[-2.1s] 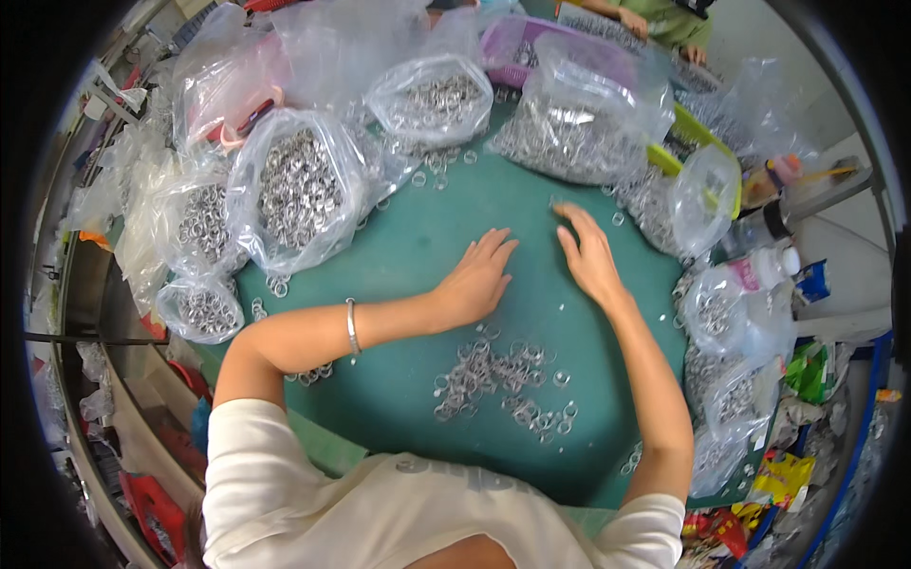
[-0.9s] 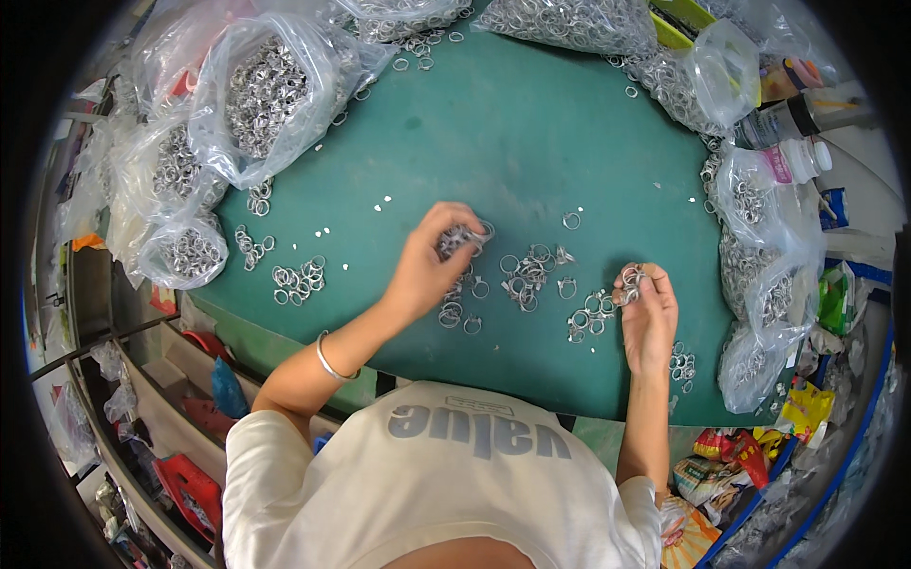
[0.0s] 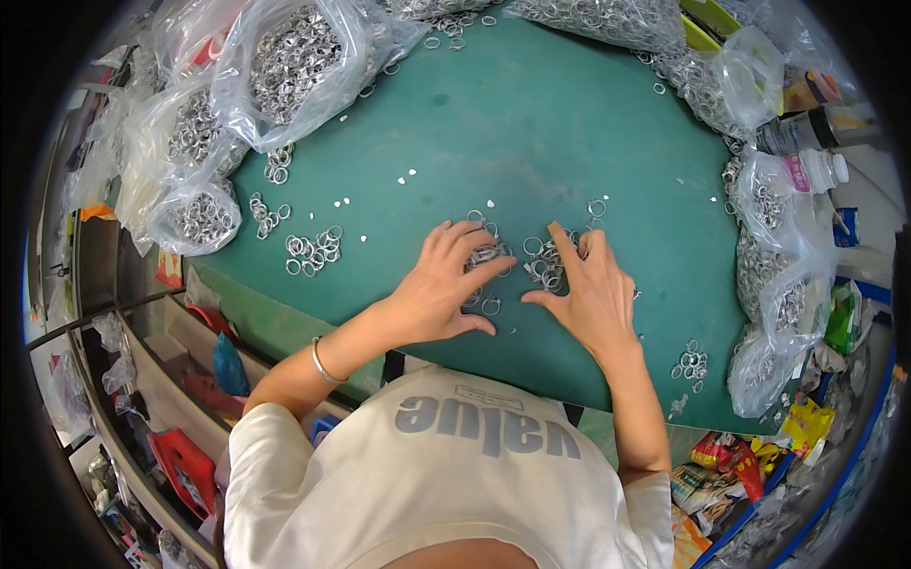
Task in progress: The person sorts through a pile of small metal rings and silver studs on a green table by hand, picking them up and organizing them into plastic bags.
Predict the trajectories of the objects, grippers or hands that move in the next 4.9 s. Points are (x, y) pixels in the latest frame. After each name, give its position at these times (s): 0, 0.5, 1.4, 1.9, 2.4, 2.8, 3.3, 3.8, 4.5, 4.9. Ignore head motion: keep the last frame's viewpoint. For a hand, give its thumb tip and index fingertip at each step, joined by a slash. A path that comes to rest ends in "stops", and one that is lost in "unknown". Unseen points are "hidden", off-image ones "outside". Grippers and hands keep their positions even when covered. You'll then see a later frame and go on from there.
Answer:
large handful of metal rings: (484, 256) (469, 228) (441, 213) (416, 201) (462, 176) outside hidden hidden hidden hidden
small handful of metal rings: (638, 285) (633, 277) (589, 275) (573, 273) (592, 237) outside hidden hidden hidden hidden
handful of metal rings: hidden hidden hidden hidden hidden hidden (590, 271) (585, 315) (586, 322) (650, 305)
left hand: (488, 313)/(504, 263) (481, 231)/(487, 215) (422, 173)/(463, 181) (398, 162)/(417, 173) (453, 124)/(468, 144) unknown
right hand: (534, 287)/(557, 228) (641, 248)/(628, 247) (565, 268)/(562, 254) (564, 239)/(559, 227) (599, 219)/(589, 209) outside (642, 271)/(649, 211) (571, 364)/(577, 295) (567, 323)/(581, 306) (637, 301)/(645, 281)

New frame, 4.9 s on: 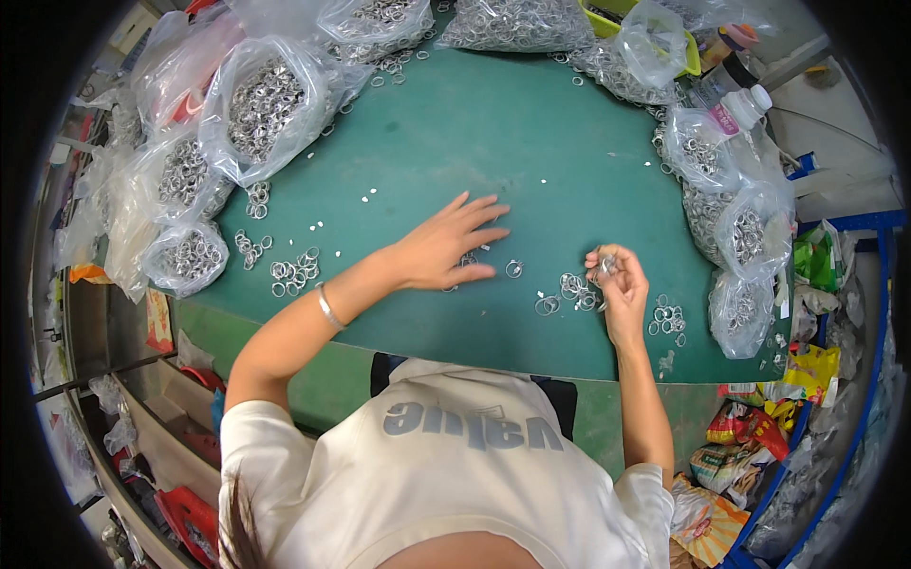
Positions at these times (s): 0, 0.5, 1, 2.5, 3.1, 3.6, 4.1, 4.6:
handful of metal rings: (606, 267) (555, 293) (611, 261) (508, 270) (485, 393) (465, 396) (452, 340) (466, 323)
small cluster of metal rings: hidden hidden hidden (464, 253) (464, 253) (464, 253) (532, 221) hidden
left hand: (484, 279)/(504, 230) (501, 303)/(529, 268) (488, 219)/(500, 215) (492, 226)/(515, 224) (511, 365)/(531, 375) (485, 362)/(506, 373) (470, 304)/(491, 311) (471, 281)/(501, 295)
right hand: (597, 271)/(599, 251) (536, 334)/(542, 281) (618, 230)/(619, 224) (528, 267)/(539, 228) (550, 330)/(550, 322) (470, 296)/(475, 225) (534, 197)/(529, 198) (507, 280)/(499, 263)

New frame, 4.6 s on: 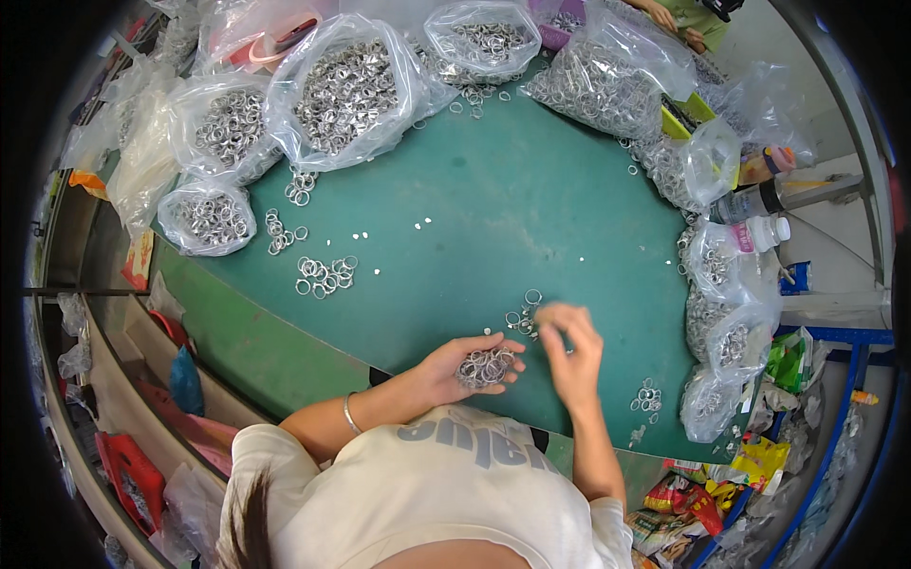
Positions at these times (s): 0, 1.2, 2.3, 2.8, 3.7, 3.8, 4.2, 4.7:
clear plastic bag partly filled with rings: (483, 41) (483, 41) (483, 41) (483, 41) (480, 18) (464, 1) (454, 7) (439, 1)
large clear bag full of rings: (605, 78) (605, 78) (597, 70) (605, 77) (613, 56) stops
left hand: (494, 329)/(517, 348) (491, 333)/(519, 354) (648, 18)/(638, 22) (606, 24)/(590, 21) outside outside outside outside
right hand: (531, 339)/(529, 323) (520, 331)/(522, 317) (649, 108)/(675, 79) (635, 39)/(659, 40) outside/(517, 1) outside outside (531, 17)/(536, 14)

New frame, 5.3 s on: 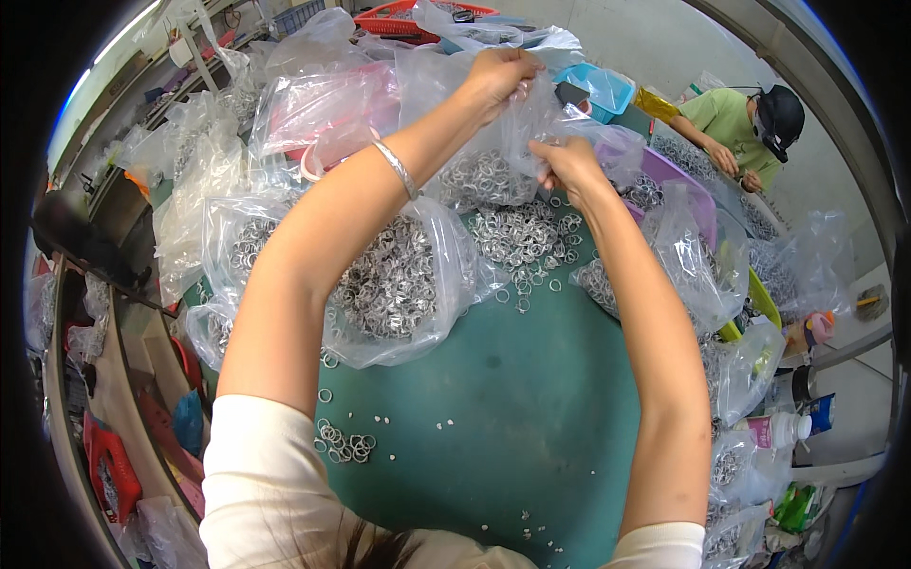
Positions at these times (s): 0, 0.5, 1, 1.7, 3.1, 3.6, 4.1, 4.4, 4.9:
clear plastic bag partly filled with rings: (494, 159) (559, 154) (634, 153) (647, 157) (532, 192) (528, 195) (526, 186) (552, 198) (508, 219)
pile of metal rings and studs: (521, 238) (521, 238) (523, 237) (519, 258) (538, 442) stops
left hand: (533, 68)/(538, 66) (515, 247)/(511, 202) (533, 215)/(514, 197) (547, 264)/(534, 235) (519, 365)/(528, 341) (529, 310)/(533, 281) (533, 132)/(494, 146) (567, 147)/(548, 149) (473, 157)/(482, 168)
right hand: (532, 134)/(541, 141) (605, 61)/(591, 58) (703, 60)/(691, 54) (732, 71)/(720, 62) (601, 171)/(592, 166) (535, 297)/(540, 281) (569, 141)/(609, 150) (568, 177)/(575, 173) (585, 190)/(592, 201)

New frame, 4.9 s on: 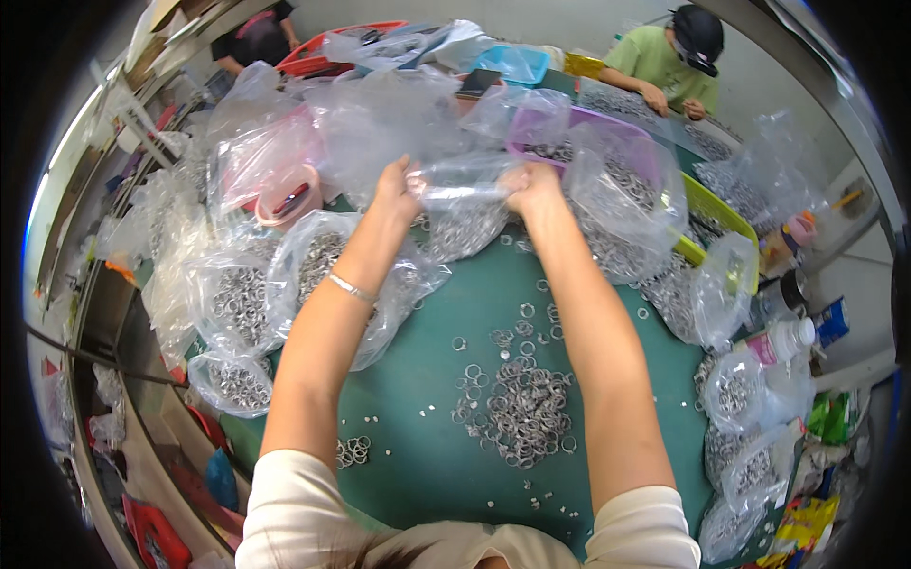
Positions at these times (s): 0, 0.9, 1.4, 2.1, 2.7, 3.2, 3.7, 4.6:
clear plastic bag partly filled with rings: (464, 206) (487, 218) stops
pile of metal rings and studs: (522, 410) (522, 410) (522, 410) (540, 445) (537, 427) (520, 418) stops
small bunch of silver rings: hidden hidden hidden hidden hidden hidden (609, 506) (530, 519)
left hand: (417, 158)/(430, 166) (537, 314)/(539, 272) (541, 324)/(545, 291) (517, 470)/(548, 422) (514, 434)/(524, 416) (497, 418)/(530, 399) (508, 479)/(519, 470) (529, 530)/(548, 499)
right hand: (530, 161)/(537, 169) (572, 360)/(578, 326) (552, 309)/(557, 279) (566, 467)/(575, 441) (642, 459)/(646, 450) (604, 483)/(614, 477) (600, 507)/(600, 493) (538, 516)/(530, 495)

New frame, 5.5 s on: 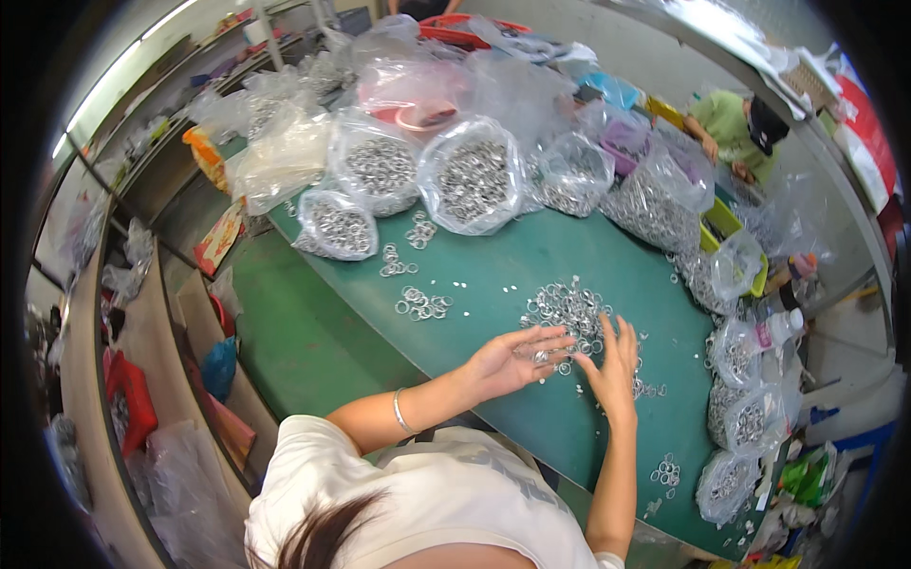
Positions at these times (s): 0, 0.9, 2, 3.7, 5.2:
small bunch of silver rings: (542, 357) (559, 351) (558, 323) (539, 286) hidden
left hand: (536, 329)/(561, 331) (556, 316)/(578, 332) (568, 332)/(566, 323) (552, 265)/(557, 285) (544, 306)/(553, 300)
right hand: (580, 358)/(600, 322) (546, 364)/(563, 338) (600, 337)/(604, 325) (594, 302)/(598, 289) (599, 330)/(602, 317)

